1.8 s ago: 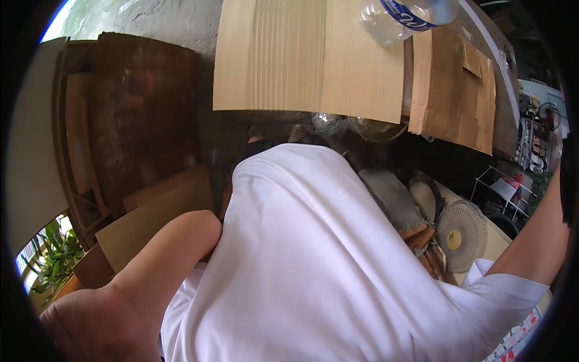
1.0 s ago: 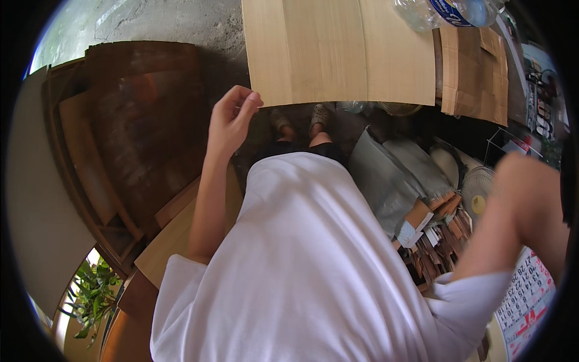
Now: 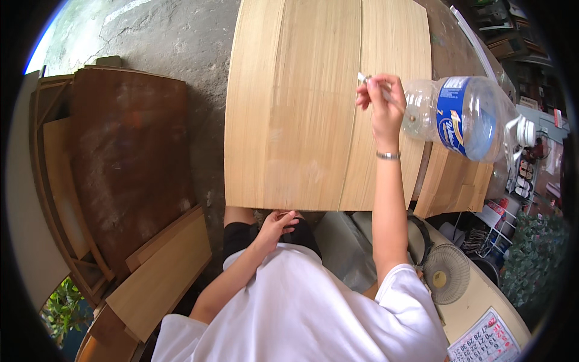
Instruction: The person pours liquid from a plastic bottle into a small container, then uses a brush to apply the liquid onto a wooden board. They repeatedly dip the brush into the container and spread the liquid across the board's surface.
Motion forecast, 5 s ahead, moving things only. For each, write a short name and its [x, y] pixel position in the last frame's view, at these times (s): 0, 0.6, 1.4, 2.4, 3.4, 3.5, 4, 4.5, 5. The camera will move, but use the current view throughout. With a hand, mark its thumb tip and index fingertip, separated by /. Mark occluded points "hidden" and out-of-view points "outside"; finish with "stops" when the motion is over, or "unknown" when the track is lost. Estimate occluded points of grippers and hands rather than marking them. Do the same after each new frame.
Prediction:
metal glass cutter with brass ball end: [376, 88] outside outside [358, 15] [350, 111] [348, 124] [335, 195] [333, 245] [323, 235]
clear glass sheet: [315, 98] [315, 98] [315, 98] [315, 98] [315, 98] [315, 98] [315, 98] [310, 144] [305, 153]
left hand: [292, 211]/[293, 211] [294, 215]/[293, 211] [285, 215]/[283, 212] [286, 213]/[283, 207] [287, 202]/[287, 199] [287, 201]/[287, 199] [287, 200]/[287, 198] [292, 206]/[289, 204] [288, 209]/[288, 206]
right hand: [371, 82]/[373, 80] outside outside [344, 17]/[348, 22] [334, 106]/[339, 114] [332, 119]/[337, 127] [322, 185]/[328, 191] [325, 235]/[324, 236] [317, 235]/[318, 235]

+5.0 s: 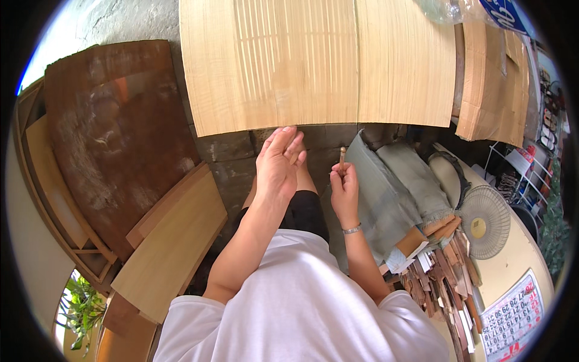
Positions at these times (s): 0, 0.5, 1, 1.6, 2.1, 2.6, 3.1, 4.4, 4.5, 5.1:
metal glass cutter with brass ball end: [342, 167] [328, 153] [326, 138] [324, 138] [325, 137] [333, 142] [364, 196] outside outside hidden
clear glass sheet: [299, 54] [299, 59] [302, 61] [300, 64] [299, 64] [287, 35] [278, 20] outside stops
narrow clear glass strip: hidden hidden hidden hidden hidden [347, 40] [398, 14] stops
left hand: [284, 128]/[286, 127] [279, 129]/[284, 133] [287, 126]/[288, 131] [277, 127]/[280, 132] [277, 128]/[280, 134] [271, 137]/[273, 144] [272, 134]/[276, 137] [239, 69]/[234, 37] [243, 68]/[238, 35] [253, 75]/[253, 38]
right hand: [333, 167]/[335, 167] [326, 164]/[323, 155] [325, 146]/[319, 141] [349, 118]/[323, 133] [347, 118]/[326, 142] [337, 127]/[323, 146] [364, 179]/[346, 184] outside unknown

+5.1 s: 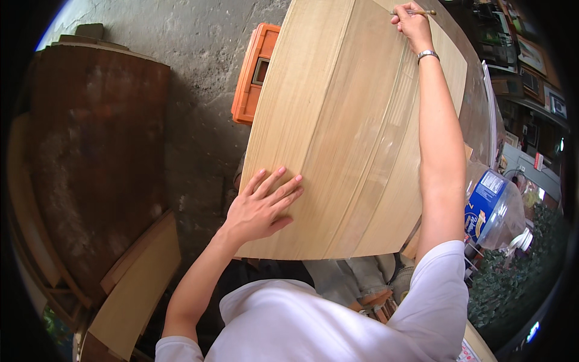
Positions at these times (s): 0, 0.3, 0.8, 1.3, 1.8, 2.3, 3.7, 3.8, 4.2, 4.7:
metal glass cutter with brass ball end: [413, 13] [409, 7] [406, 5] [400, 34] [387, 89] [368, 147] [315, 260] [305, 273] [352, 267] [354, 237]
narrow clear glass strip: [392, 140] [392, 140] [392, 140] [392, 140] [392, 140] [392, 140] [392, 140] [392, 140] [392, 140] [358, 174]
left hand: [290, 220]/[301, 190] [289, 221]/[301, 191] [290, 222]/[301, 192] [291, 220]/[301, 188] [293, 216]/[302, 184] [293, 210]/[304, 182] [294, 205]/[306, 179] [294, 205]/[305, 179] [276, 238]/[272, 218] [275, 259]/[267, 240]
right hand: [397, 6]/[395, 15] [392, 3]/[391, 13] [389, 3]/[389, 12] [382, 29]/[384, 36] [367, 80]/[372, 90] [349, 137]/[354, 146] [304, 249]/[309, 254] [298, 263]/[301, 266] [345, 258]/[353, 256] [339, 232]/[356, 233]

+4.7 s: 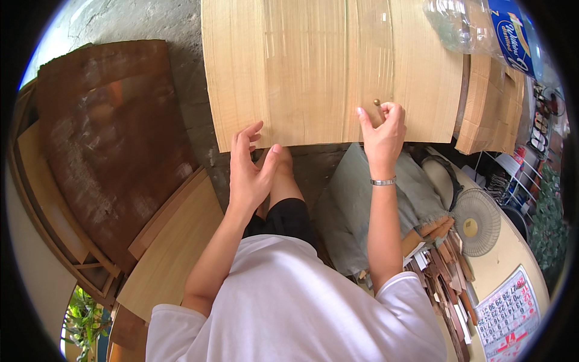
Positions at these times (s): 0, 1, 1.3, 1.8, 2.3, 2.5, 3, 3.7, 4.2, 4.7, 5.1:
metal glass cutter with brass ball end: [381, 114] [351, 148] [355, 152] [320, 176] [313, 157] [313, 161] [315, 157] [317, 156] [342, 181] [342, 170] [348, 160]
clear glass sheet: [306, 63] [306, 64] [310, 67] [310, 72] [309, 76] [308, 78] [306, 76] [302, 75] [276, 66] [244, 44] [237, 29]
narrow clear glass strip: [376, 63] [386, 72] stops
narrow clear glass strip: hidden hidden hidden hidden hidden hidden hidden hidden [334, 67] [342, 47] [344, 28]
left hand: [274, 148]/[260, 125] [282, 141]/[264, 135] [281, 142]/[270, 137] [277, 151]/[276, 147] [284, 147]/[281, 147] [284, 147]/[283, 148] [291, 147]/[292, 149] [290, 147]/[290, 149] [267, 153]/[267, 155] [241, 155]/[239, 147] [244, 160]/[242, 155]
right hand: [359, 110]/[382, 108] [343, 143]/[344, 129] [349, 150]/[352, 141] [324, 180]/[320, 175] [315, 160]/[312, 160] [328, 153]/[314, 157] [336, 140]/[308, 160] [334, 140]/[305, 159] [325, 175]/[324, 179] [338, 148]/[335, 152] [343, 140]/[341, 143]

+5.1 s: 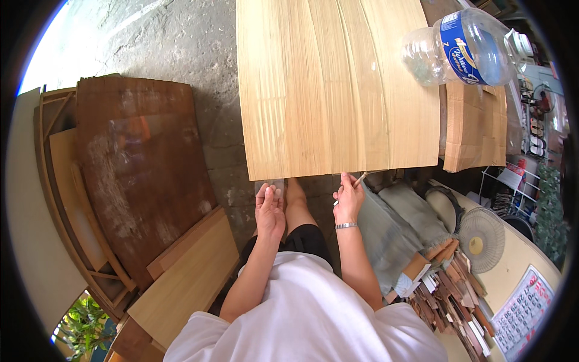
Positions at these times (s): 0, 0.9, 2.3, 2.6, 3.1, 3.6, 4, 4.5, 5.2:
metal glass cutter with brass ball end: [350, 189] [377, 183] [344, 140] [303, 140] [282, 153] [301, 158] [292, 135] [289, 130] [289, 129]
clear glass sheet: [264, 86] [291, 92] [285, 78] [283, 81] [281, 88] [283, 92] [284, 101] [283, 96] [283, 89]
narrow clear glass strip: [342, 81] [362, 82] [347, 48] stops
left hand: [267, 190]/[264, 187] [291, 187]/[287, 186] [293, 170]/[291, 169] [296, 166]/[294, 166] [297, 165]/[296, 165] [297, 163]/[297, 163] [300, 175]/[300, 175] stops
right hand: [346, 173]/[344, 175] [375, 166]/[374, 170] [322, 150]/[319, 140] [292, 155]/[293, 148] [280, 165]/[280, 160] [300, 166]/[299, 163] [281, 145]/[282, 144] [277, 141]/[279, 139] [279, 141]/[278, 140]

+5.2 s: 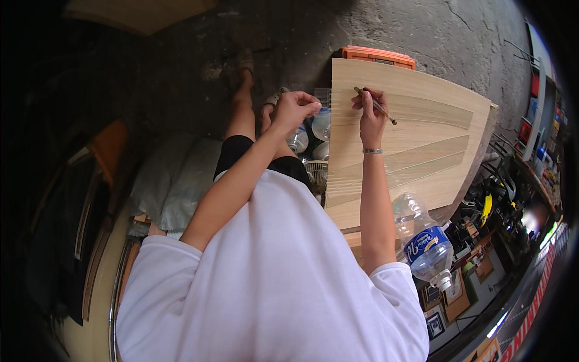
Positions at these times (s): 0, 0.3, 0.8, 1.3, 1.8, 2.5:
metal glass cutter with brass ball end: [376, 105] [368, 105] [357, 99] [369, 124] [368, 108] [353, 98]
left hand: [318, 105]/[316, 104] [329, 106]/[325, 103] [332, 106]/[329, 104] [326, 109]/[323, 106] [312, 108]/[310, 105] [328, 107]/[323, 101]
right hand: [365, 93]/[363, 91] [356, 95]/[357, 95] [346, 94]/[350, 93] [355, 113]/[354, 115] [356, 96]/[355, 96] [341, 96]/[345, 96]

